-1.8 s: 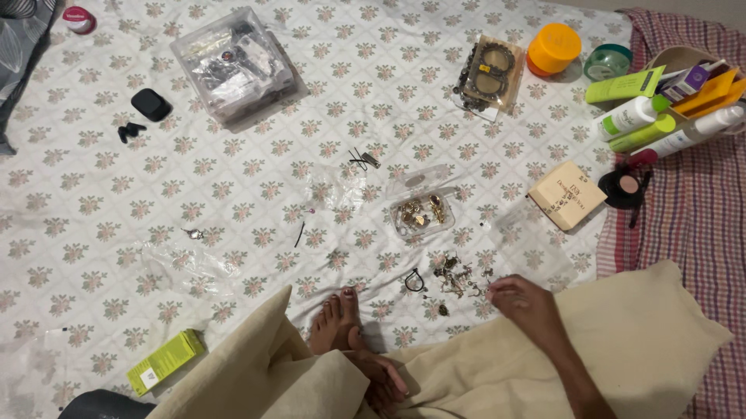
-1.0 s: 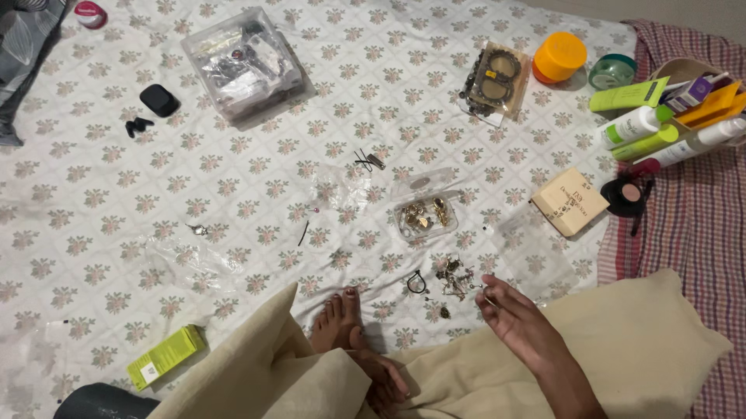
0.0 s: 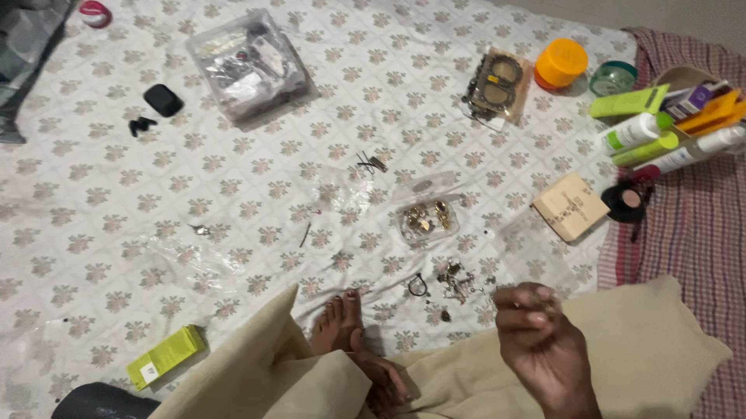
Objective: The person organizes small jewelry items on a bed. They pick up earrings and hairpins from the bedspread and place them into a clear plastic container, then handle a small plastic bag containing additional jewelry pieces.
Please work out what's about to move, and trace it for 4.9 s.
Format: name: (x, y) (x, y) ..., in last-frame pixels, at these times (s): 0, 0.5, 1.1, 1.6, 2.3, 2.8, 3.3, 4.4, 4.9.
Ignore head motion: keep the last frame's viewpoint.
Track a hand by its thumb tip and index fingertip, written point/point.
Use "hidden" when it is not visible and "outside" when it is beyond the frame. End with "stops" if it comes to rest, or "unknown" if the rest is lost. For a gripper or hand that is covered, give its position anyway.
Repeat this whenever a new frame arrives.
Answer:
small clear plastic bag: (536, 253) (536, 253) (536, 253) (536, 253) (536, 253) (550, 234) (541, 285) (457, 304) (465, 312)
tiny metal earring: (541, 305) (429, 224) hidden hidden hidden hidden hidden hidden hidden
left hand: (389, 358)/(353, 294) (392, 348)/(359, 287) (358, 306)/(350, 284) (384, 333)/(358, 285) (364, 317)/(354, 283) (410, 250)/(413, 193) (536, 333)/(557, 222) (467, 341)/(455, 264) (477, 353)/(466, 270)
right hand: (553, 307)/(546, 302) (433, 226)/(428, 221) (459, 194)/(455, 185) (459, 204)/(456, 179) (538, 297)/(589, 245) (543, 287)/(584, 219) (542, 329)/(553, 224) (475, 301)/(468, 282) (474, 321)/(471, 296)

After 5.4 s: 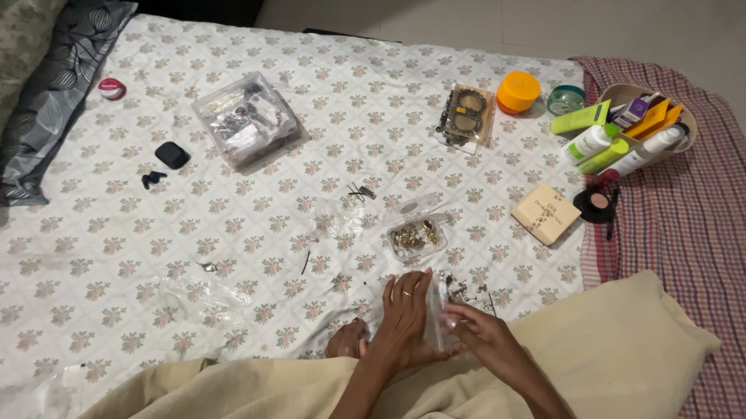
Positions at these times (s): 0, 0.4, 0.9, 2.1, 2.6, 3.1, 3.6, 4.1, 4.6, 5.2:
small clear plastic bag: (429, 312) (427, 312) (423, 319) (404, 316) stops
small silver cluster earring: hidden hidden (482, 304) (490, 305) (501, 299) (505, 281) stops
left hand: (460, 352)/(425, 271) (454, 354)/(418, 272) (441, 357)/(416, 278) (423, 339)/(388, 276) stops
right hand: (455, 326)/(445, 308) (449, 327)/(439, 317) (436, 336)/(433, 327) (488, 310)/(488, 300) (506, 304)/(502, 298) (502, 289)/(505, 275) (477, 302)/(473, 294) (463, 289)/(467, 274) (448, 294)/(443, 280) (444, 299)/(447, 295)

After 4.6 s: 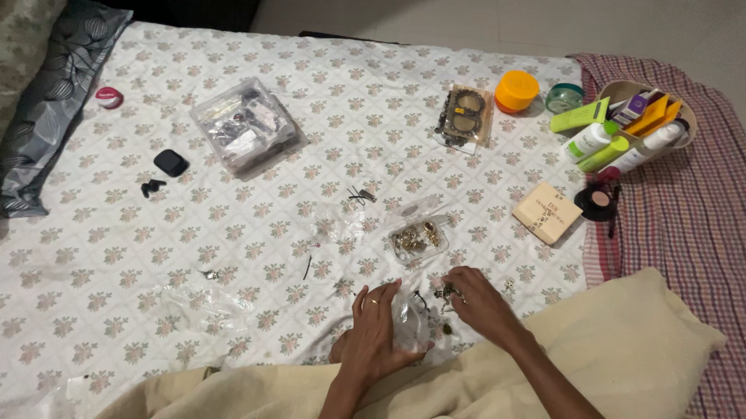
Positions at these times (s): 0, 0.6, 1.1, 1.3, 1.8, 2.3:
right hand: (452, 298)/(447, 283) (448, 302)/(451, 298) (467, 297)/(466, 301) (486, 284)/(482, 285) (475, 295)/(474, 287) (456, 322)/(462, 312)

